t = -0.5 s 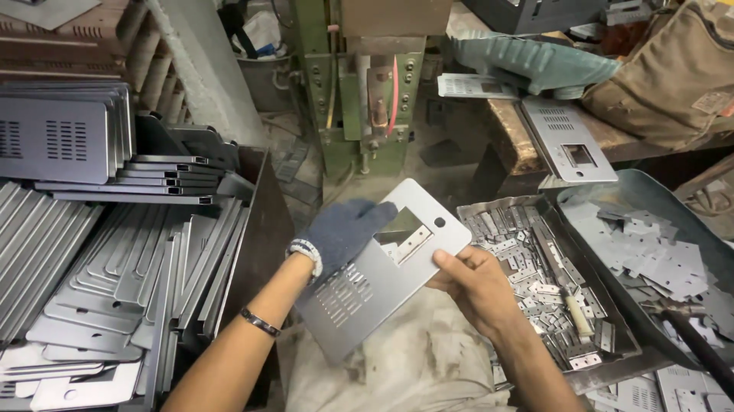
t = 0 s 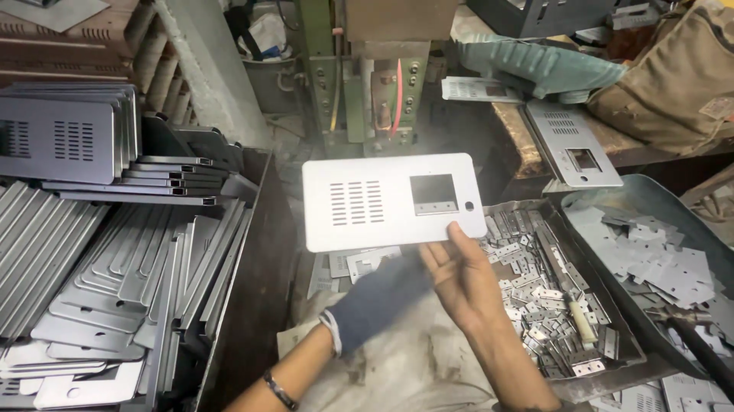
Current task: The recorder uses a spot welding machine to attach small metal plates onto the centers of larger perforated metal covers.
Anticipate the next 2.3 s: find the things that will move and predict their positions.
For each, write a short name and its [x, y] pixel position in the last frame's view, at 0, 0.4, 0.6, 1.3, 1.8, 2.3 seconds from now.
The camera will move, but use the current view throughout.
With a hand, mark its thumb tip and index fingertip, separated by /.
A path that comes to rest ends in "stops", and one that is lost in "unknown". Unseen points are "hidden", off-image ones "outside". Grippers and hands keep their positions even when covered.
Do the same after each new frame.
perforated gray metal cover: [392, 201] [362, 197] [361, 193] [363, 190] [355, 176] [352, 101]
small three-hole metal plate: [435, 208] [406, 211] [405, 212] [406, 206] [399, 188] [393, 109]
left hand: [423, 299]/[429, 268] [370, 232]/[376, 217] [368, 227]/[374, 213] [365, 218]/[372, 205] [360, 201]/[367, 189] [349, 116]/[354, 112]
right hand: [453, 228]/[448, 214] [443, 231]/[432, 223] [440, 235]/[436, 220] [440, 229]/[438, 217] [436, 213]/[435, 201] [432, 126]/[431, 126]

